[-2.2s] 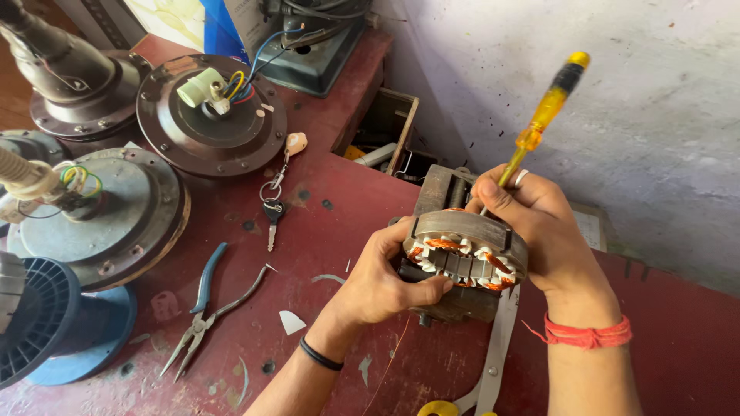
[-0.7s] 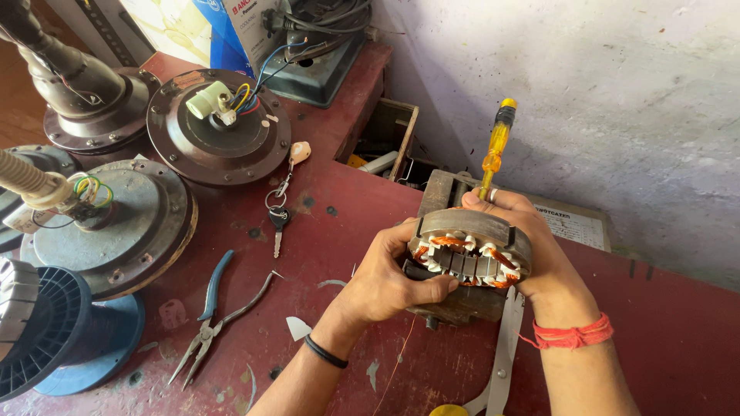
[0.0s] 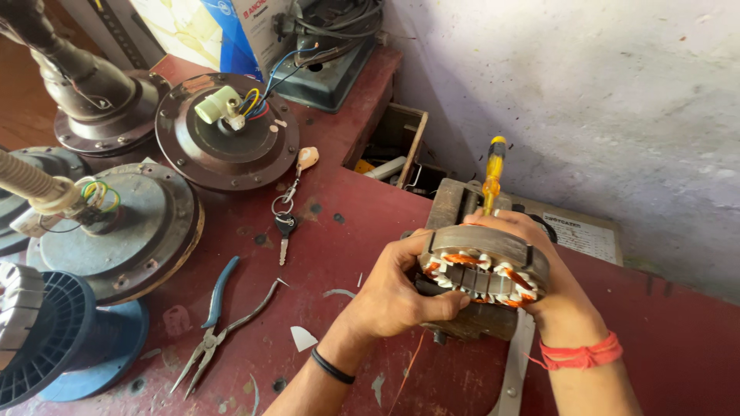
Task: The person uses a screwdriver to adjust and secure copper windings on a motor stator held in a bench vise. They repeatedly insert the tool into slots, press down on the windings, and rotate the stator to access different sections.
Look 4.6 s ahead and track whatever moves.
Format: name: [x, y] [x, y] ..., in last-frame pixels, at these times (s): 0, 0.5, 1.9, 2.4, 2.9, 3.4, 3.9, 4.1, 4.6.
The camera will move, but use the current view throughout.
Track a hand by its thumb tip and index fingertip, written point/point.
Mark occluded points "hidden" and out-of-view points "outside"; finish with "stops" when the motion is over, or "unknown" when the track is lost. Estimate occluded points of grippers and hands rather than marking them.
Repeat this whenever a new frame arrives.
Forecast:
yellow-handled screwdriver: [491, 188] [592, 347] outside stops
motor stator with copper windings: [483, 267] [476, 290] [501, 283] stops
thin copper wire strand: [412, 364] [412, 364] hidden hidden outside outside [380, 404] [388, 405] hidden
left hand: [464, 305]/[472, 254] [456, 326]/[467, 279] unknown
right hand: [484, 255]/[479, 231] [568, 355]/[566, 372] [456, 342]/[457, 317] [457, 346]/[460, 322] [457, 339]/[466, 327] [472, 339]/[471, 323] [483, 324]/[490, 324] [490, 322]/[496, 315] [497, 317]/[508, 302]

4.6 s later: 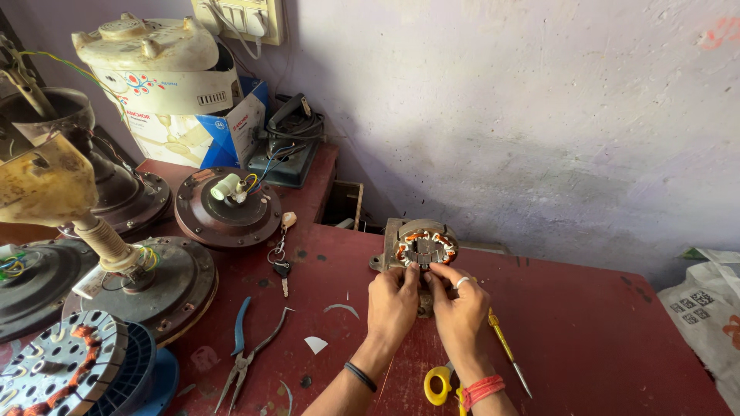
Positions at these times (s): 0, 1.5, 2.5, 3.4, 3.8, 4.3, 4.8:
thin copper wire strand: hidden [384, 336] [393, 322] [399, 309] [405, 314] [401, 328] [368, 364]
left hand: [415, 263]/[416, 289] [399, 222]/[414, 242] [425, 273]/[418, 253] stops
right hand: [432, 274]/[435, 263] [431, 271]/[435, 265] [435, 273]/[440, 272] [393, 326]/[393, 323] [394, 333]/[397, 336] [398, 359]/[398, 354] [384, 385]/[388, 389]

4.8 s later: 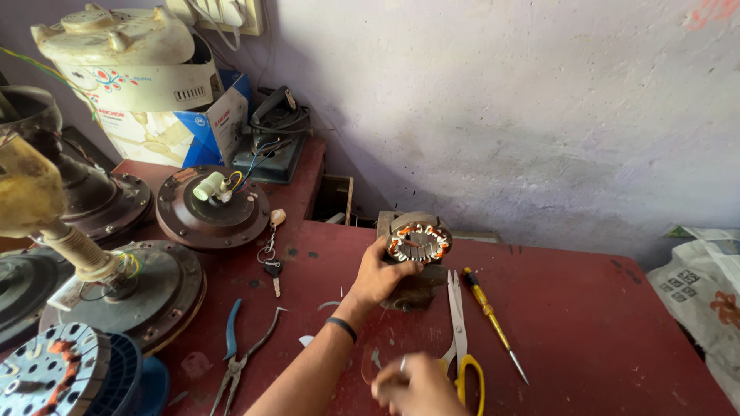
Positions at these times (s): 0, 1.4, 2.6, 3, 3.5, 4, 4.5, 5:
thin copper wire strand: [365, 361] [399, 327] [401, 326] [390, 348] [426, 304] [423, 315] [423, 347] [411, 360]
right hand: [382, 381]/[386, 385] [391, 389]/[392, 379] [458, 340]/[451, 336] [402, 301]/[402, 284] [426, 345]/[423, 338] [425, 298]/[418, 277] [436, 283]/[436, 277] [414, 328]/[414, 316]

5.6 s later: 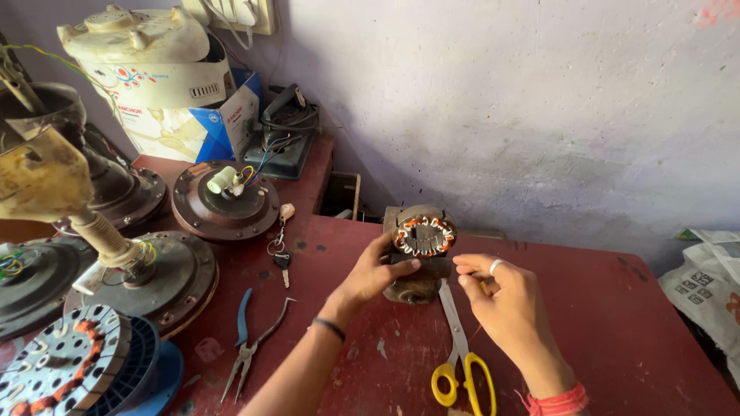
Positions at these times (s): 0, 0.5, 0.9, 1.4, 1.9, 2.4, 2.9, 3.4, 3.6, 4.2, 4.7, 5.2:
thin copper wire strand: [444, 266] [424, 331] [407, 385] [399, 387] [385, 379] [396, 354] [403, 346] [407, 355] [407, 354] [405, 360] [402, 358] [421, 362]
left hand: [415, 261]/[403, 236] [426, 275]/[436, 313] [403, 256]/[416, 270] [412, 274]/[423, 286] [411, 257]/[426, 268] [400, 255]/[414, 273] [414, 253]/[419, 273] [395, 246]/[396, 274] [372, 213]/[384, 220] [399, 206]/[414, 226] [391, 216]/[417, 232] [426, 252]/[425, 238]
right hand: [462, 276]/[456, 256] [421, 275]/[417, 261] [430, 264]/[427, 254] [432, 250]/[435, 261] [432, 247]/[435, 261] [427, 253]/[435, 255] [432, 257]/[437, 248] [426, 255]/[434, 242] [426, 253]/[439, 248] [406, 270]/[415, 269] [401, 273]/[406, 279] [407, 289]/[404, 288]

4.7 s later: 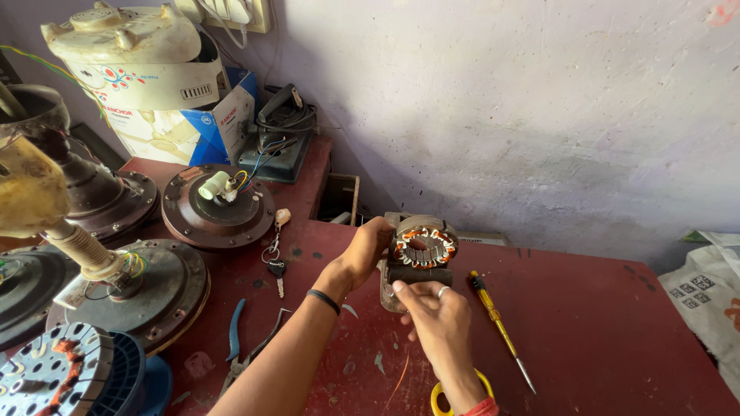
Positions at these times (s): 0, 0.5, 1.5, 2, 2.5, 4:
thin copper wire strand: [401, 376] [421, 381] [425, 299] [427, 300] [425, 300] hidden
left hand: [391, 225]/[418, 242] [427, 264]/[425, 248] [424, 266]/[422, 246] [433, 271]/[427, 249] stops
right hand: [401, 286]/[406, 292] [407, 302]/[403, 301] [421, 312]/[418, 311] [421, 316]/[418, 315] [424, 319]/[421, 318] [494, 324]/[500, 321]

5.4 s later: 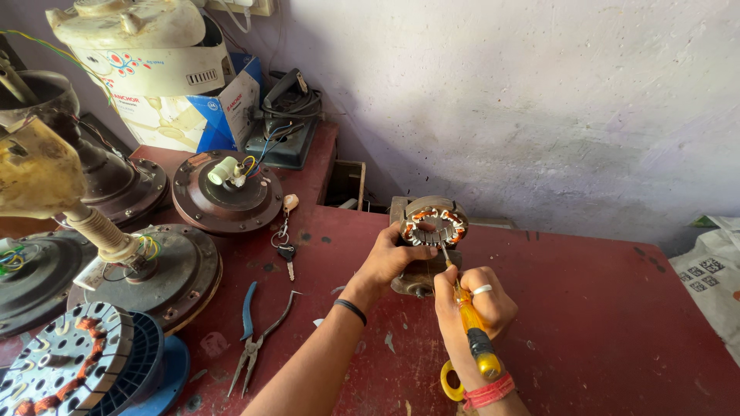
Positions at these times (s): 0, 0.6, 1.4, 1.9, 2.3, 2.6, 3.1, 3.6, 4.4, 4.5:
yellow-handled screwdriver: [467, 310] [461, 309] [495, 311] [482, 317] [480, 314] [475, 312] [465, 305] [464, 296] [522, 339] [575, 342]
right hand: [451, 266]/[466, 292] [445, 270]/[461, 295] [471, 272]/[474, 293] [462, 278]/[473, 292] [457, 276]/[468, 276] [453, 276]/[461, 271] [446, 275]/[451, 269] [442, 265]/[451, 263] [497, 293]/[500, 294] [536, 296]/[536, 299]

